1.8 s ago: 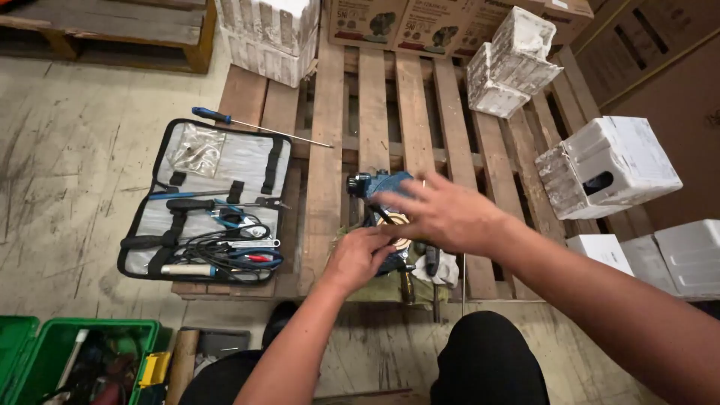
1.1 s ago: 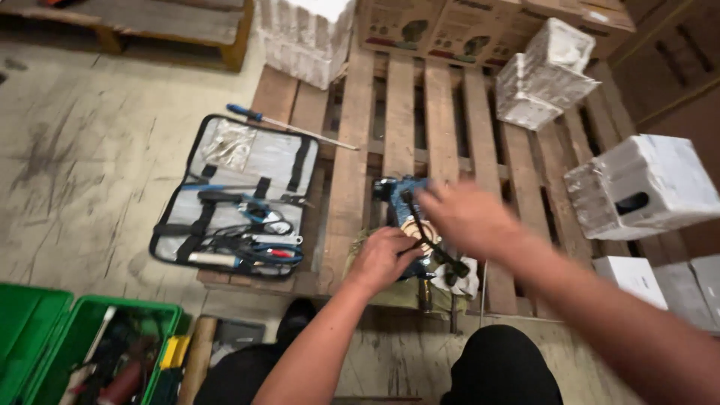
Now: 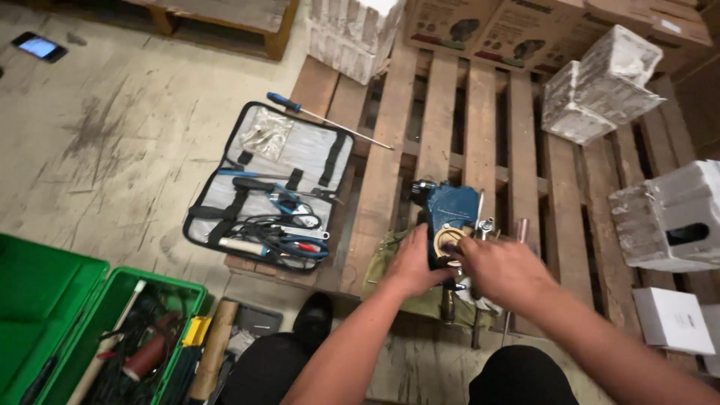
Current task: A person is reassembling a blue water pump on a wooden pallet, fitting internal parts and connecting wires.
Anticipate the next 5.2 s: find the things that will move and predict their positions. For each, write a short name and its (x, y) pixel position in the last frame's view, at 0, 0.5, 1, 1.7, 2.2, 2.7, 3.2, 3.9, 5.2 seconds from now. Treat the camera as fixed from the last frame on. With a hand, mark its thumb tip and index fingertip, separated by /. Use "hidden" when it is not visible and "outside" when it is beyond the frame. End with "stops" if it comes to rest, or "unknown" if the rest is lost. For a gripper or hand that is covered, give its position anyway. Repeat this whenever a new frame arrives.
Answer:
black T-handle socket wrench: (478, 250) (467, 241) (465, 242) (465, 246) (460, 257) (465, 240) (471, 247) (456, 249) (459, 242)
left hand: (455, 277)/(426, 223) (454, 268)/(455, 229) (457, 266)/(451, 229) (453, 266)/(453, 211) (456, 260)/(454, 205) (459, 259)/(453, 225) (440, 264)/(443, 215) (455, 278)/(449, 220) (455, 270)/(445, 244)
right hand: (470, 268)/(473, 262) (442, 255)/(454, 276) (465, 270)/(451, 252) (447, 250)/(456, 250) (492, 302)/(477, 256) (492, 265)/(453, 257) (442, 258)/(455, 257) (448, 268)/(454, 253) (446, 244)/(463, 260)

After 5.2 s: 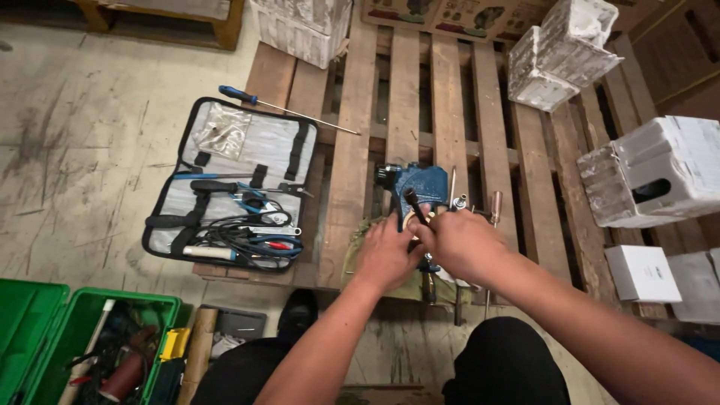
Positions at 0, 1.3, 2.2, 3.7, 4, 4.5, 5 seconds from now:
black T-handle socket wrench: (425, 223) (432, 229) (431, 239) (442, 231) (433, 224) (481, 214) (484, 226)
left hand: (426, 250)/(415, 225) (418, 264)/(408, 195) (435, 255)/(425, 245) (402, 253)/(409, 206) (406, 256)/(411, 210) (426, 264)/(416, 201) (433, 253)/(416, 203)
right hand: (412, 226)/(432, 240) (412, 241)/(429, 246) (442, 259)/(463, 273) (425, 248)/(442, 244) (419, 232)/(440, 246) (479, 223)/(483, 221) (470, 231)/(456, 228)

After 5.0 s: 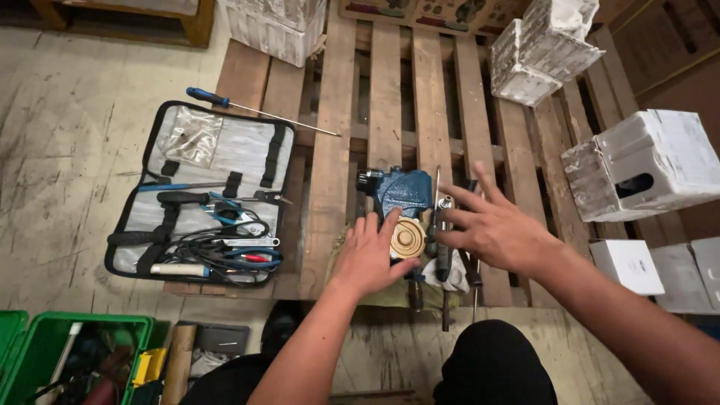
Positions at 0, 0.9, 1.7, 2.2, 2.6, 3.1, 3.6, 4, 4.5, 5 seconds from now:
black T-handle socket wrench: (468, 234) (460, 215) (458, 235) (462, 233) (448, 204) (421, 202) (416, 203) (457, 247) (424, 252) (412, 248)
left hand: (417, 262)/(398, 210) (423, 261)/(394, 210) (422, 267)/(399, 215) (419, 270)/(390, 209) (420, 270)/(376, 198) (423, 268)/(379, 199) (426, 269)/(382, 202) (423, 268)/(383, 198) (409, 265)/(382, 197) (401, 246)/(379, 196)
right hand: (454, 240)/(439, 237) (458, 229)/(461, 227) (428, 230)/(452, 233) (436, 227)/(453, 236) (414, 208)/(433, 207) (396, 207)/(404, 201) (402, 199)/(402, 202) (414, 241)/(429, 244) (398, 269)/(409, 267) (392, 239)/(394, 244)

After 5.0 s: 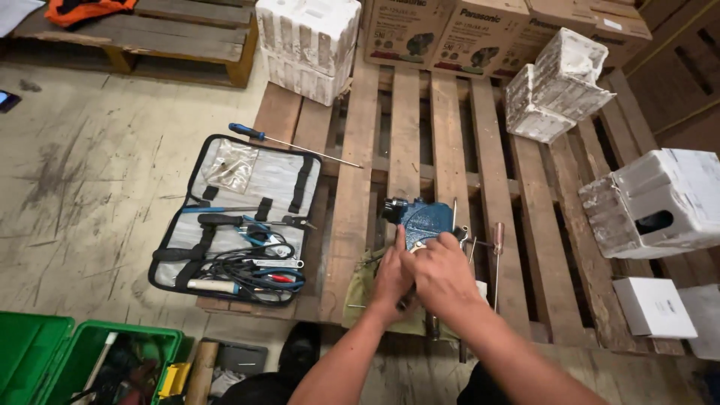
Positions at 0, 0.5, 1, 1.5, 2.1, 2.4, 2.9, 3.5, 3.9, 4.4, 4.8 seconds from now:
black T-handle socket wrench: (428, 273) (430, 268) (423, 272) (420, 271) (433, 268) (461, 247) (439, 239) (461, 233) (436, 233) (429, 227) (435, 227)
left hand: (417, 272)/(397, 224) (425, 282)/(396, 226) (428, 278)/(397, 228) (430, 278)/(393, 228) (420, 281)/(396, 232) (436, 287)/(396, 232) (431, 290)/(409, 238) (434, 295)/(408, 238) (432, 295)/(405, 240) (432, 288)/(410, 256) (436, 290)/(409, 251)
right hand: (409, 265)/(411, 269) (412, 297)/(413, 263) (423, 283)/(423, 280) (418, 265)/(405, 253) (414, 278)/(417, 271) (441, 246)/(451, 242) (427, 245)/(429, 237) (436, 246)/(441, 239) (414, 243)/(422, 240) (420, 239)/(418, 242) (427, 237)/(423, 238)

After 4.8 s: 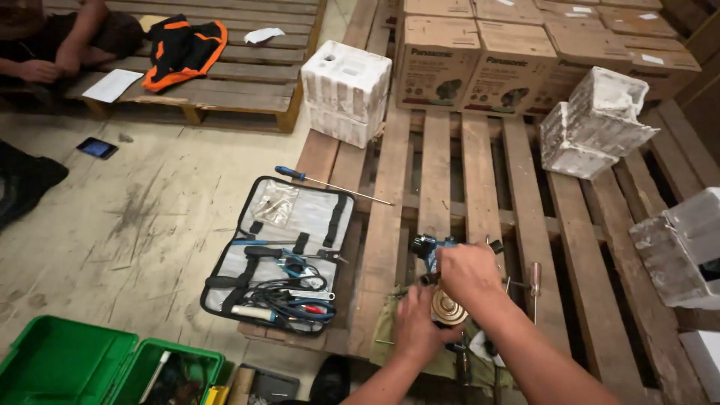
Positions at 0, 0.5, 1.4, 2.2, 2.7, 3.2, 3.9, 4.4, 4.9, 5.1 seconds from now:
black T-handle socket wrench: (459, 264) (529, 291) (502, 310) (472, 303) (442, 308) (441, 318) (483, 274) (453, 274) (463, 256) (456, 261)
left hand: (462, 330)/(435, 288) (458, 332)/(438, 275) (462, 334)/(437, 276) (451, 325)/(423, 268) (433, 309)/(425, 287) (434, 312)/(419, 295) (462, 336)/(427, 294) (462, 336)/(426, 299) (465, 335)/(428, 295) (462, 342)/(428, 296)
right hand: (451, 274)/(447, 276) (498, 297)/(509, 288) (471, 307)/(487, 314) (448, 315)/(458, 315) (426, 304)/(422, 301) (419, 311)/(421, 304) (455, 286)/(461, 276) (432, 284)/(447, 284) (434, 251)/(449, 258) (429, 267)/(441, 268)

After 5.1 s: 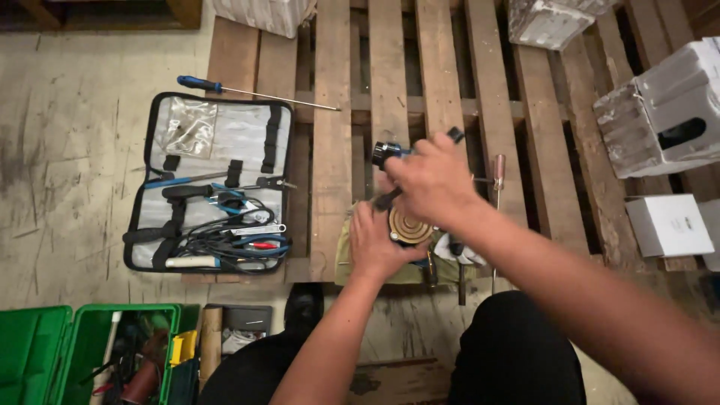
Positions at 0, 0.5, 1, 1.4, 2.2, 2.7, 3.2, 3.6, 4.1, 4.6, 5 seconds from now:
black T-handle socket wrench: (416, 171) (452, 173) (457, 176) (441, 179) (447, 177) (476, 210) (484, 220) (474, 219) (473, 213) (431, 216) (424, 230)
left hand: (427, 254)/(388, 211) (432, 243)/(383, 216) (432, 245)/(384, 214) (432, 243)/(386, 215) (434, 247)/(385, 217) (435, 245)/(387, 213) (433, 245)/(386, 213) (435, 245)/(386, 212) (431, 248)/(388, 214) (410, 238)/(389, 209) (395, 230)/(386, 212)
right hand: (386, 182)/(400, 181) (435, 160)/(446, 179) (428, 192)/(429, 182) (414, 194)/(423, 189) (409, 199)/(423, 192) (440, 224)/(453, 217) (447, 234)/(458, 226) (444, 230)/(460, 229) (444, 217)/(459, 213) (401, 235)/(418, 229) (391, 231)/(407, 238)

